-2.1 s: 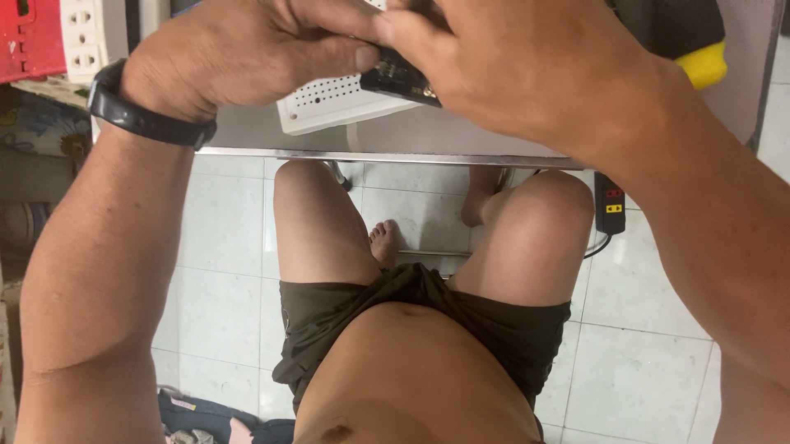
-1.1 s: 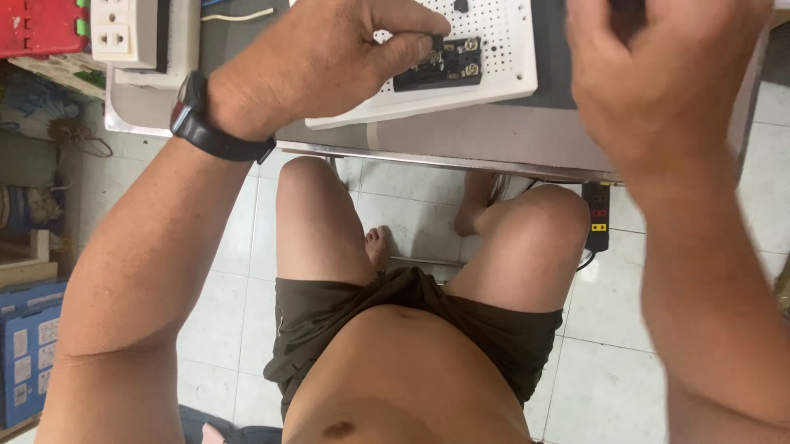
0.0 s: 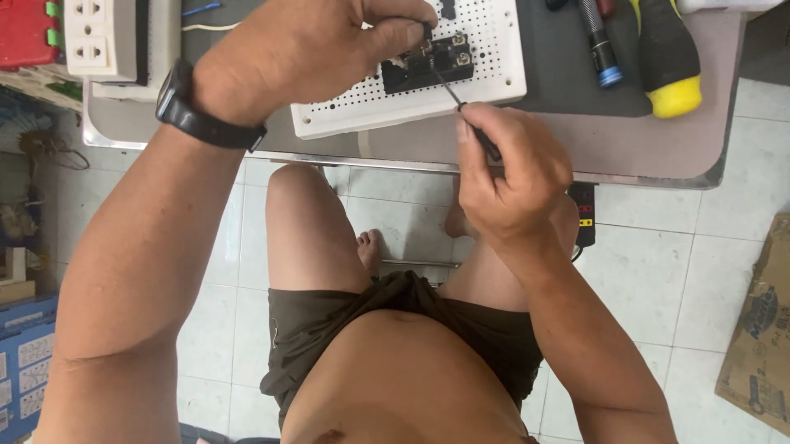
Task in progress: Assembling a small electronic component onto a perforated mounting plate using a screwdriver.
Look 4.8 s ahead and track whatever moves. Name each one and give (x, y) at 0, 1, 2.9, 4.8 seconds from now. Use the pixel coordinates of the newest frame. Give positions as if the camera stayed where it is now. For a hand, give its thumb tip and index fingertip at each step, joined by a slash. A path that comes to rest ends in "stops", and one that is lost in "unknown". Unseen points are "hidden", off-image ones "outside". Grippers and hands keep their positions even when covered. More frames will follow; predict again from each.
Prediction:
small black screwdriver: (472, 121) (442, 91) hidden hidden
left hand: (413, 31)/(426, 28) (423, 33)/(408, 60) (431, 48)/(455, 49) (438, 47)/(459, 35)
right hand: (470, 115)/(469, 109) (444, 98)/(442, 104) (507, 4)/(512, 16) (525, 16)/(503, 25)

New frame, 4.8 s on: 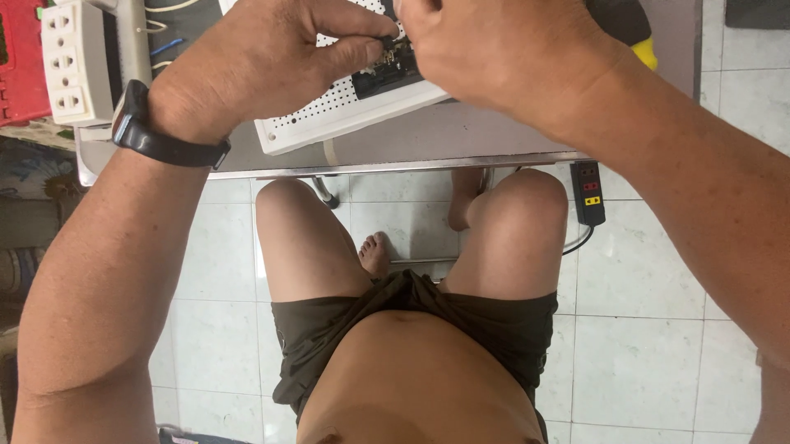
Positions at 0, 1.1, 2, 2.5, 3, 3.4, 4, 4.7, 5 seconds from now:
black switch base with metal terminals: (390, 69) (380, 68) (380, 68) (369, 64) stops
small black plastic insert: (383, 10) (383, 10) (383, 10) outside (411, 25) (445, 64) (426, 67) (417, 114) (426, 118)
left hand: (379, 50)/(400, 35) (366, 45)/(402, 44) (375, 53)/(390, 53) (354, 68)/(372, 19) unknown
right hand: (463, 6)/(442, 18) outside/(452, 21) (506, 42)/(494, 43) (391, 22)/(433, 29) outside (456, 29)/(482, 6) (438, 69)/(440, 42) (419, 140)/(426, 83) (422, 143)/(437, 82)

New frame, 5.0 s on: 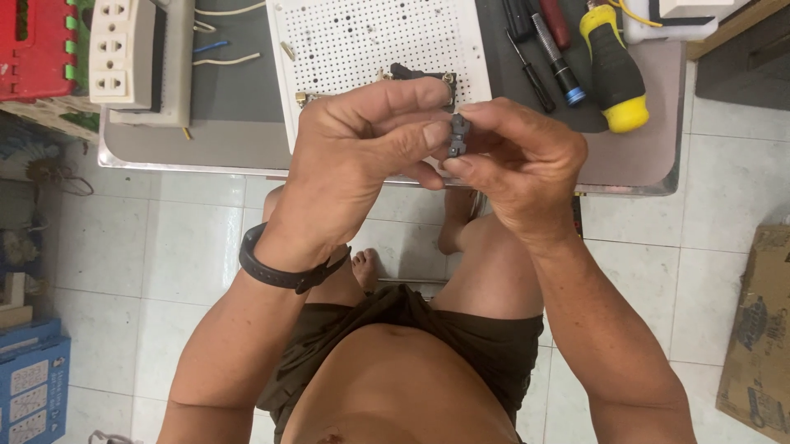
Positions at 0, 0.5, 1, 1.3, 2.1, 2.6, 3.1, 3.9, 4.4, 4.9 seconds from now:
black switch base with metal terminals: (420, 76) (420, 76) (410, 94) (412, 95) (399, 91) (401, 94) (408, 97) (407, 105) (405, 116) (404, 116)
small black plastic insert: (458, 136) (453, 131) (435, 82) (422, 84) (400, 80) (406, 83) (410, 84) (410, 96) hidden hidden
left hand: (441, 129)/(444, 93) (443, 122)/(444, 90) (393, 88)/(403, 50) (390, 81)/(401, 63) (387, 77)/(404, 69) (392, 80)/(406, 77) (389, 81)/(407, 75) (384, 90)/(391, 88) unknown
right hand: (445, 159)/(466, 109) (448, 135)/(470, 105) (442, 97)/(436, 69) (437, 101)/(428, 76) (415, 100)/(400, 79) (426, 98)/(446, 99) (416, 103)/(422, 89) (415, 116)/(419, 83) (419, 118)/(415, 113) (412, 119)/(420, 100)

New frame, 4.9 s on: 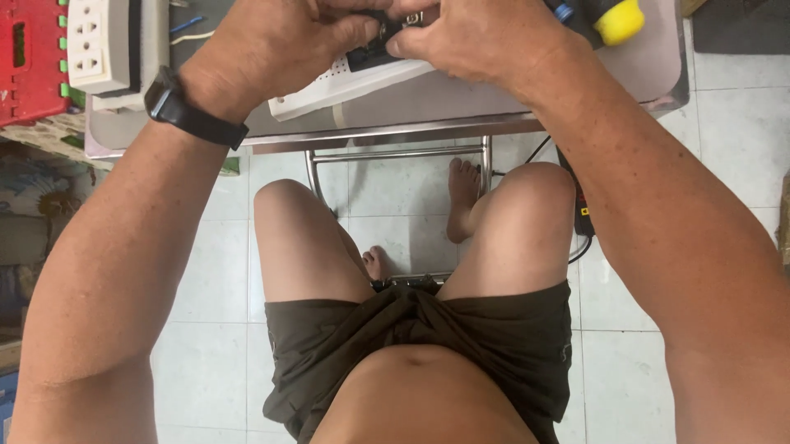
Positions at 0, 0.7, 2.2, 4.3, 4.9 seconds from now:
left hand: (369, 35)/(392, 23) (361, 45)/(374, 2) (364, 45)/(376, 8) (314, 268)/(288, 236) (274, 62)/(273, 46)
right hand: (393, 47)/(399, 30) (387, 47)/(382, 28) (392, 35)/(441, 25) (604, 269)/(609, 225) (455, 222)/(450, 206)

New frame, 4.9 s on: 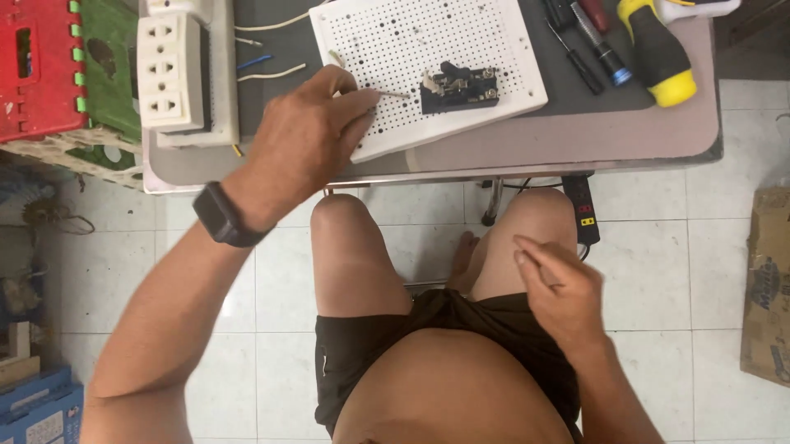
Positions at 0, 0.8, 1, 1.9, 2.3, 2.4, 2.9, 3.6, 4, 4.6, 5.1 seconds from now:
black switch base with metal terminals: (458, 90) (458, 90) (458, 90) (458, 90) (458, 90) (458, 90) (458, 76) (459, 76) (459, 71) stops
brass contact strip: (385, 94) (375, 118) (375, 151) (444, 116) (450, 112) (447, 111) (446, 102) (439, 95) (439, 90) stops
left hand: (371, 115)/(370, 100) (352, 82)/(351, 90) (377, 107)/(390, 112) (430, 83)/(428, 78) (437, 82)/(438, 72) (435, 82)/(436, 73) (431, 75)/(426, 77) (431, 69)/(428, 63) (430, 75)/(433, 61) (433, 59)/(437, 58) (436, 83)/(434, 45)
right hand: (519, 257)/(516, 242) (455, 141)/(454, 122) (414, 129)/(418, 124) (528, 87)/(523, 78) (527, 58)/(522, 45) (519, 66)/(514, 50) (477, 99)/(494, 28) (481, 89)/(497, 25) (484, 82)/(501, 19) (485, 82)/(505, 16) (488, 87)/(506, 22)

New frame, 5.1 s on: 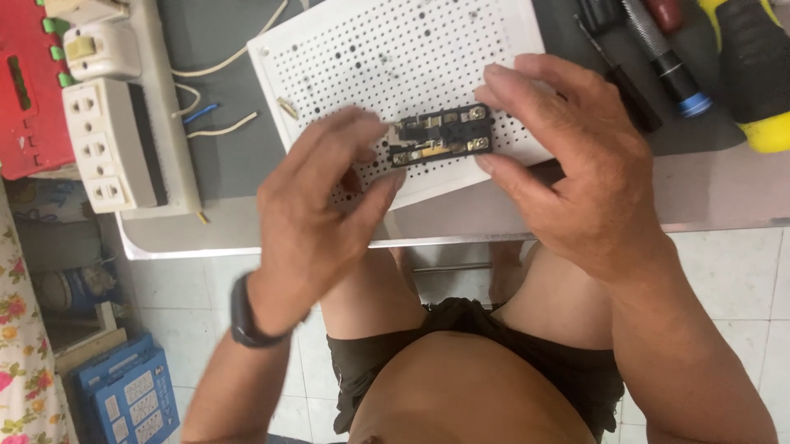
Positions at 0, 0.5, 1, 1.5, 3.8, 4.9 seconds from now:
black switch base with metal terminals: (439, 134) (439, 135) (451, 138) (457, 130) (434, 140) (434, 140)
dark plastic switch cover: hidden hidden outside outside hidden (393, 108)
left hand: (400, 170)/(388, 130) (400, 172)/(404, 96) (433, 180)/(418, 84) (475, 161)/(465, 101) unknown
right hand: (481, 151)/(496, 80) (488, 145)/(498, 74) (473, 162)/(493, 82) (475, 150)/(500, 83) (518, 150)/(538, 102) (471, 173)/(498, 72)

